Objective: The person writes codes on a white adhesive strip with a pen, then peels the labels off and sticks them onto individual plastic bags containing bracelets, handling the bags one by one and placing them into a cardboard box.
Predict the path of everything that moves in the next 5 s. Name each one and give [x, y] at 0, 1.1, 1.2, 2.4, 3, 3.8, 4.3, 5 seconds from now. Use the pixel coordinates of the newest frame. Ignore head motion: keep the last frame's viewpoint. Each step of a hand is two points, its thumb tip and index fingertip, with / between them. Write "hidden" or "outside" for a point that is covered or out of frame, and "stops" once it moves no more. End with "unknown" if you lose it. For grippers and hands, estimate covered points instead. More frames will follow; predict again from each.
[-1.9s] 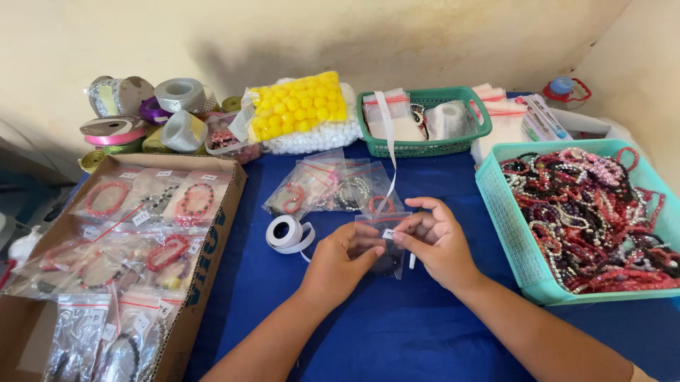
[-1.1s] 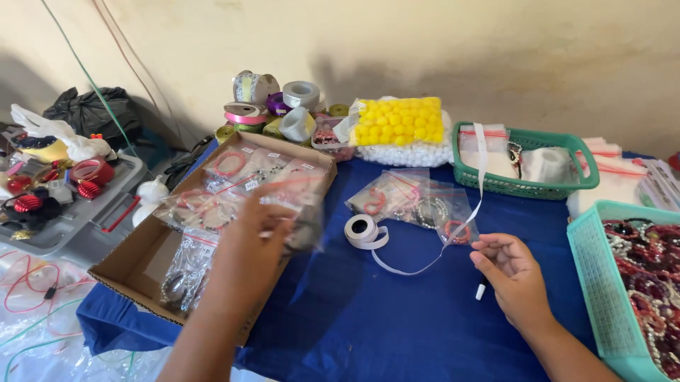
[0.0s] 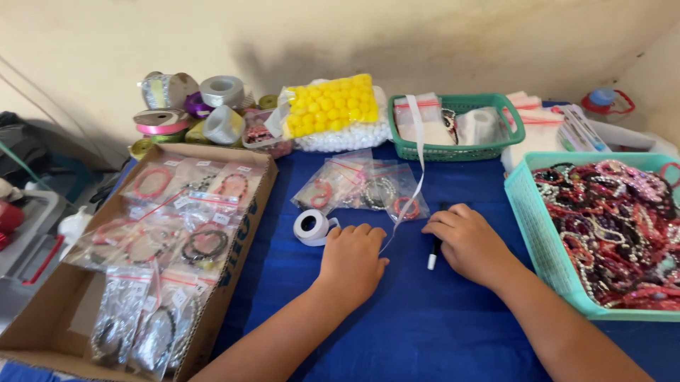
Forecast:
black pen with white end: [435, 250] [439, 255] [456, 237] [437, 236] [440, 236] [453, 238] [432, 250] [432, 250]
left hand: [386, 263]/[382, 239] [390, 251]/[389, 247] [388, 249]/[387, 246] [388, 251]/[385, 248] [387, 251]/[386, 248] [389, 250]/[387, 246] [391, 247]/[388, 246] [386, 250]/[396, 238]
right hand: [446, 244]/[427, 232] [414, 242]/[417, 235] [425, 224]/[420, 219] [407, 245]/[411, 241] [409, 245]/[414, 241] [439, 223]/[438, 217] [402, 252]/[406, 236] [408, 249]/[416, 247]

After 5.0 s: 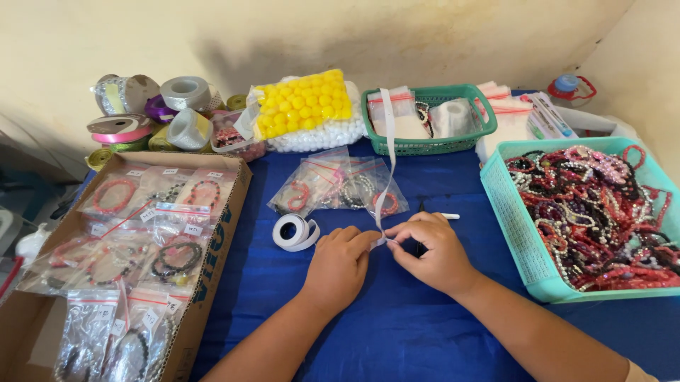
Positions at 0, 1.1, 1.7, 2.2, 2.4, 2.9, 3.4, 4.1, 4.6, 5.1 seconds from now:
zip bag with red bracelet: [295, 194] [306, 186] [340, 190] [374, 256] [377, 259] [378, 261] [375, 262] [378, 252] [315, 227] [172, 249]
small white code label: [385, 240] [391, 239] [389, 231] [404, 236] [395, 238] [389, 240] [390, 243] [392, 233] [331, 203] [185, 232]
left hand: [368, 250]/[378, 238] [310, 190]/[287, 173] [338, 189]/[323, 165] [369, 232]/[382, 231] [375, 242]/[387, 243] [379, 242]/[391, 236] [382, 245]/[389, 242] [381, 247]/[382, 236] [307, 240]/[301, 207] [158, 244]/[128, 213]
right hand: [390, 248]/[398, 245] [397, 247]/[395, 234] [395, 239]/[396, 225] [404, 239]/[409, 232] [399, 241]/[402, 235] [393, 243]/[395, 235] [396, 243]/[401, 209] [405, 235]/[411, 207] [412, 224]/[415, 202] [406, 227]/[409, 205]

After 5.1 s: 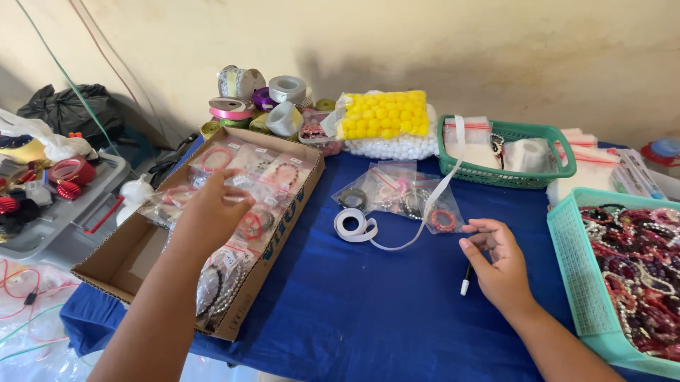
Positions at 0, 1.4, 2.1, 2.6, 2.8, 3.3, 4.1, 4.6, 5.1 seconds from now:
black pen with white end: [467, 274] [502, 265] [498, 240] [482, 234] [485, 233] [479, 237] [482, 233] stops
white label roll with trailing strip: [352, 224] [358, 214] stops
left hand: [253, 202]/[236, 173] [427, 255]/[430, 252] [426, 261]/[426, 259] [425, 267]/[418, 262] [426, 267]/[418, 262] [426, 265]/[430, 259] [426, 266]/[430, 260] [426, 266]/[429, 260] [421, 262]/[423, 250]
right hand: [463, 244]/[471, 224] [468, 250]/[476, 238] [472, 243]/[464, 238] [460, 243]/[458, 242] [461, 246]/[460, 244] [454, 259]/[457, 254] [455, 252]/[459, 250] [456, 249]/[460, 248] [502, 232]/[486, 221]

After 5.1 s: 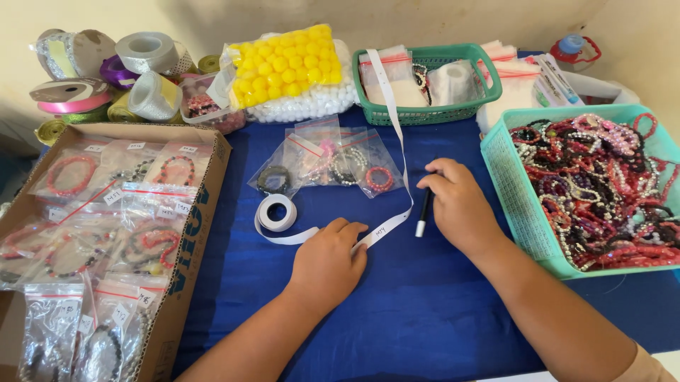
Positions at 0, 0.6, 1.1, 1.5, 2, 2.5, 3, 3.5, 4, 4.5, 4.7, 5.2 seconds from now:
zip bag with black bracelet: [274, 177] [274, 177] [274, 177] [274, 177] [274, 177] [286, 177] [308, 154] [339, 175] [342, 176] [340, 176] [342, 178] [336, 160]
black pen with white end: [424, 208] [402, 223] stops
white label roll with trailing strip: [276, 213] [271, 226] [271, 229] [273, 230] [260, 245] stops
small white code label: [380, 231] [376, 238] [373, 238] [387, 236] [398, 245] [390, 239] [369, 183] [358, 155] [356, 154] [350, 153] [354, 157] [347, 131]
left hand: [364, 246]/[364, 231] [366, 244]/[367, 241] [366, 242]/[373, 236] [365, 239]/[373, 232] [352, 192]/[348, 177] [303, 181]/[273, 159] [310, 131]/[306, 133] [340, 148]/[346, 146] [349, 159]/[345, 149] [343, 158]/[338, 145] [345, 160]/[341, 144] [306, 136]/[316, 135]
right hand: [440, 190]/[423, 183] [375, 252]/[383, 238] [374, 248]/[388, 236] [389, 243]/[397, 240] [399, 249]/[411, 249] [389, 248]/[393, 237] [377, 190]/[374, 179] [362, 157]/[359, 153] [358, 155]/[368, 132] [358, 155]/[362, 136] [359, 158]/[362, 156] [356, 160]/[354, 149]

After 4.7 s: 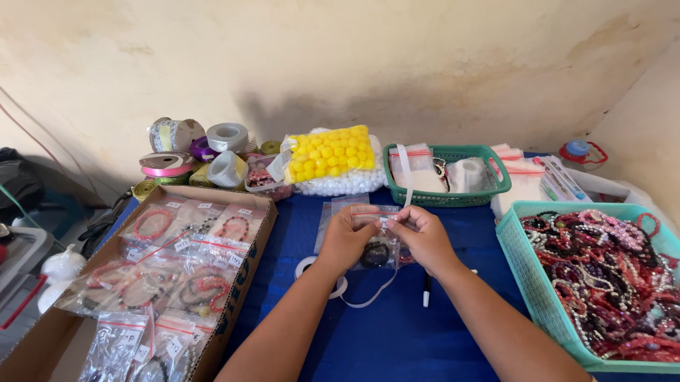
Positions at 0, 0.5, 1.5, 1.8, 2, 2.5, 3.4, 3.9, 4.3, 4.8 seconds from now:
zip bag with black bracelet: [374, 240] [371, 223] [207, 277] stops
black pen with white end: [427, 283] [427, 283] [427, 283] [427, 283] [427, 283] [417, 271] [452, 274] [449, 261] stops
white label roll with trailing strip: [312, 274] [312, 274] [312, 274] [312, 274] [315, 267] [317, 266] [325, 263] [322, 265] stops
small white code label: [386, 223] [382, 200] [232, 249] stops
left hand: [379, 225]/[376, 211] [346, 201]/[354, 201] [360, 220]/[357, 210] [381, 240]/[369, 241] [399, 271]/[377, 265] [382, 264]/[383, 255] [404, 272]/[400, 268] [402, 277]/[396, 273] stops
right hand: [391, 224]/[393, 223] [388, 225]/[387, 215] [326, 243]/[320, 231] [445, 244]/[437, 233] [474, 272]/[459, 255] [440, 266]/[427, 254] [428, 252]/[428, 249] [421, 273]/[420, 269] stops

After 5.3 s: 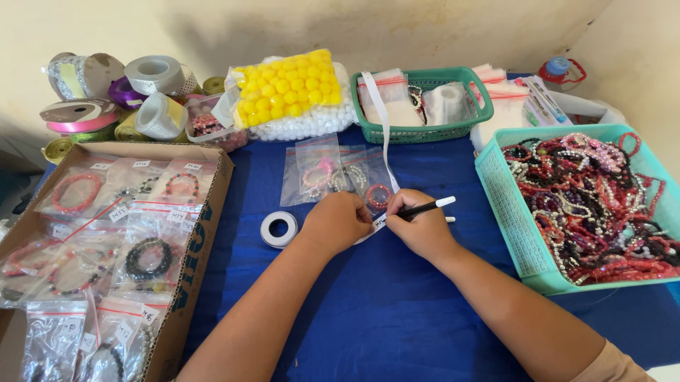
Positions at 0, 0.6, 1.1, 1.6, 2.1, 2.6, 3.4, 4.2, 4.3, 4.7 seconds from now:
black pen with white end: [419, 209] [421, 220] [403, 238] stops
small white code label: [379, 223] [375, 219] [380, 217] [379, 219] [385, 216] [388, 233] [334, 147] [332, 149] stops
left hand: [370, 229]/[365, 224] [367, 224]/[363, 220] [373, 221]/[368, 217] [375, 224]/[379, 218] [364, 225]/[367, 221] [313, 175]/[289, 153] [319, 158]/[320, 160] [325, 155]/[330, 155] stops
right hand: [387, 218]/[393, 217] [423, 206]/[419, 197] [377, 230]/[387, 216] [379, 227]/[387, 216] [386, 223]/[400, 222] [390, 229]/[402, 227] [338, 147]/[339, 142] [332, 148]/[336, 128] [330, 150]/[340, 121] [335, 149]/[334, 131]

